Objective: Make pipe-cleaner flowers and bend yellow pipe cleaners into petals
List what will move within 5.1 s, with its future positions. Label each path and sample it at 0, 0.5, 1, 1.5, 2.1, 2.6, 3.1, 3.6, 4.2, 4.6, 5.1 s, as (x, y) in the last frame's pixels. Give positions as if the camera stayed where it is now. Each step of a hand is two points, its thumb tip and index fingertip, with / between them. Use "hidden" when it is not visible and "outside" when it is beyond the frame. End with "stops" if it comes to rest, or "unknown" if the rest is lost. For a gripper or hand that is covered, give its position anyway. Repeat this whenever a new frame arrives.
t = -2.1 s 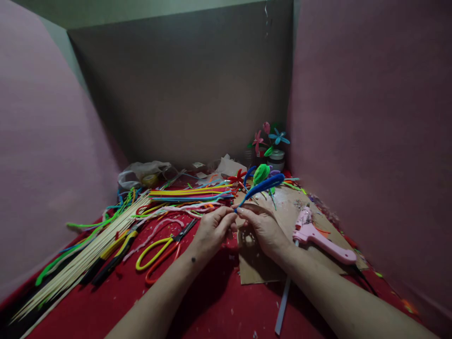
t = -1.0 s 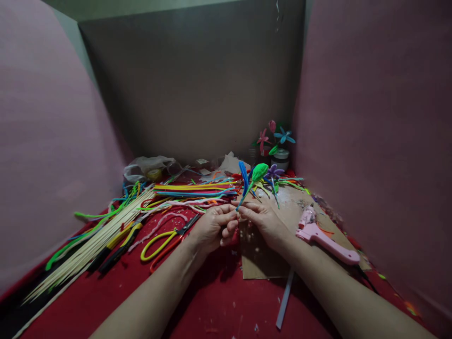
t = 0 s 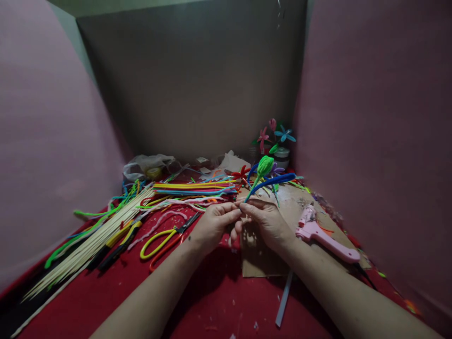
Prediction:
green pipe-cleaner flower with blue leaf: (255, 185) (251, 183) (251, 184) (256, 189) (253, 183) (236, 187) (235, 191) (231, 188) (235, 192) (236, 189) (225, 190)
left hand: (243, 211)/(245, 220) (242, 209)/(241, 219) (242, 209)/(243, 220) (238, 214)/(241, 217) (242, 207)/(243, 220) (241, 210)/(233, 213) (238, 209)/(238, 220) (238, 210)/(236, 215) (237, 209)/(237, 218) (242, 214)/(237, 217) (238, 207)/(235, 212)
right hand: (243, 205)/(238, 209) (241, 206)/(235, 207) (241, 208)/(235, 204) (240, 208)/(237, 210) (241, 205)/(232, 206) (231, 222)/(229, 232) (227, 226)/(226, 242) (230, 219)/(222, 229) (228, 228)/(224, 238) (230, 221)/(226, 230) (234, 219)/(227, 232)

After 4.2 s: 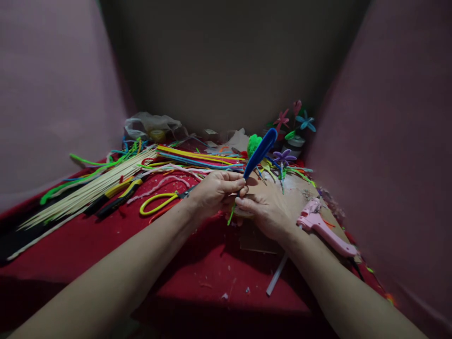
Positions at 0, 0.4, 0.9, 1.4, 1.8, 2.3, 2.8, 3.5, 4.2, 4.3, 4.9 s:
green pipe-cleaner flower with blue leaf: (250, 166) (251, 164) (239, 162) (246, 162) (241, 165) (241, 166) (250, 184) stops
scissors with red and yellow handles: (164, 202) (164, 202) (164, 202) (164, 202) (164, 202) (164, 202) (164, 202) (173, 202) (198, 240) (205, 238) (223, 223)
yellow tape roll: (243, 211) (245, 210) (247, 209) (249, 208) (247, 211) (249, 209) (259, 213) (261, 210) stops
left hand: (250, 184)/(247, 192) (253, 190)/(246, 192) (250, 182)/(245, 187) (247, 178)/(247, 181) (248, 183)/(248, 186) (244, 183)/(246, 182) (256, 195)/(252, 203) (181, 198)/(182, 195) (215, 252)/(212, 258) (223, 248)/(228, 259) (234, 229)/(237, 238)
right hand: (236, 200)/(229, 210) (238, 194)/(230, 203) (242, 193)/(232, 204) (242, 191)/(231, 200) (239, 196)/(232, 204) (239, 197)/(235, 206) (250, 200)/(244, 204) (249, 196)/(249, 206) (251, 195)/(248, 204) (251, 195)/(248, 205) (250, 197)/(249, 209)

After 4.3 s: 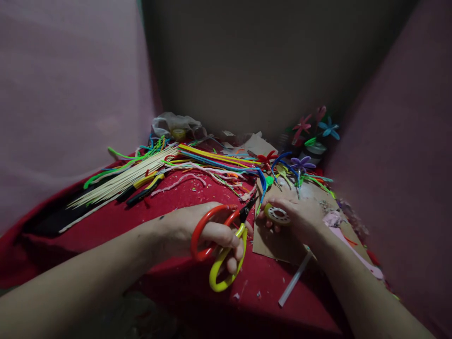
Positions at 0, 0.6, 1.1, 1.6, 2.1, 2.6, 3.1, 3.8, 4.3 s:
green pipe-cleaner flower with blue leaf: (265, 190) (265, 190) (265, 190) (265, 190) (265, 190) (265, 190) (265, 190) (269, 190) (294, 179)
scissors with red and yellow handles: (227, 235) (245, 224) (240, 222) (206, 215) (183, 209) stops
left hand: (243, 247)/(248, 259) (252, 231)/(254, 240) (253, 235)/(245, 249) unknown
right hand: (268, 199)/(264, 209) (266, 201)/(264, 213) (270, 202)/(265, 210) (273, 202)/(262, 206) (274, 203)/(263, 211) (270, 204)/(263, 206) (288, 204)/(279, 199) (263, 211)/(265, 207) (275, 201)/(266, 194)

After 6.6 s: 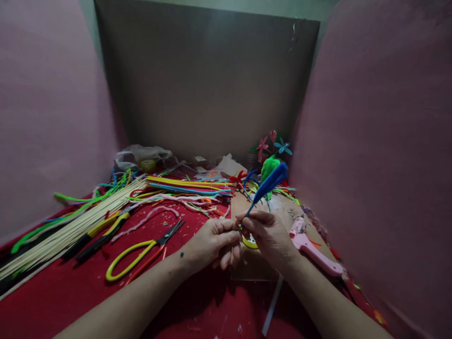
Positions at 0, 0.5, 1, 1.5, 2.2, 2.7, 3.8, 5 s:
green pipe-cleaner flower with blue leaf: (263, 190) (248, 196) (240, 199) (235, 200) (236, 197) (235, 203) (234, 206) (232, 207)
left hand: (244, 233)/(240, 247) (244, 203)/(238, 189) (244, 207)/(243, 205) (233, 206)/(236, 200) (228, 191)/(220, 174) (233, 197)/(237, 188) (230, 185)/(232, 194) (214, 193)/(216, 191)
right hand: (244, 221)/(241, 218) (235, 229)/(232, 230) (233, 232)/(233, 240) (230, 243)/(229, 247) (239, 226)/(236, 232) (242, 225)/(239, 231) (241, 228)/(238, 234) (243, 227)/(241, 234)

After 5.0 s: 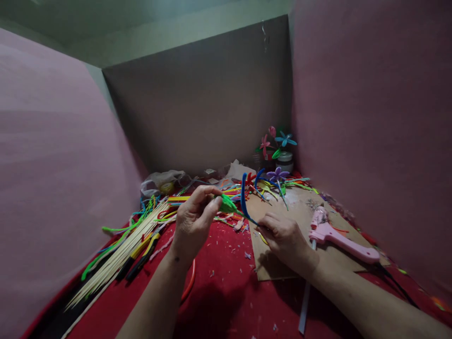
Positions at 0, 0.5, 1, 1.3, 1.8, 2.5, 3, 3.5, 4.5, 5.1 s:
green pipe-cleaner flower with blue leaf: (239, 209) (239, 210) (262, 190) (267, 187) (263, 191) (262, 190) (260, 188) (246, 195) (215, 185) (211, 186)
red pipe-cleaner flower: (249, 181) (249, 181) (249, 181) (249, 181) (249, 181) (249, 181) (249, 181) (249, 173) (249, 161) (244, 168)
left hand: (220, 201)/(222, 198) (220, 200)/(221, 199) (229, 197)/(227, 202) (270, 233)/(261, 233) (263, 232)/(261, 237) (263, 230)/(263, 236) (264, 228)/(264, 238) (253, 215)/(253, 217) (233, 203)/(233, 207) (238, 207)/(238, 207)
right hand: (258, 226)/(259, 233) (258, 226)/(260, 234) (259, 215)/(264, 220) (259, 213)/(268, 220) (257, 221)/(261, 223) (255, 221)/(264, 223) (256, 222)/(260, 223) (252, 220)/(254, 225) (261, 183)/(261, 186) (243, 206)/(246, 208)

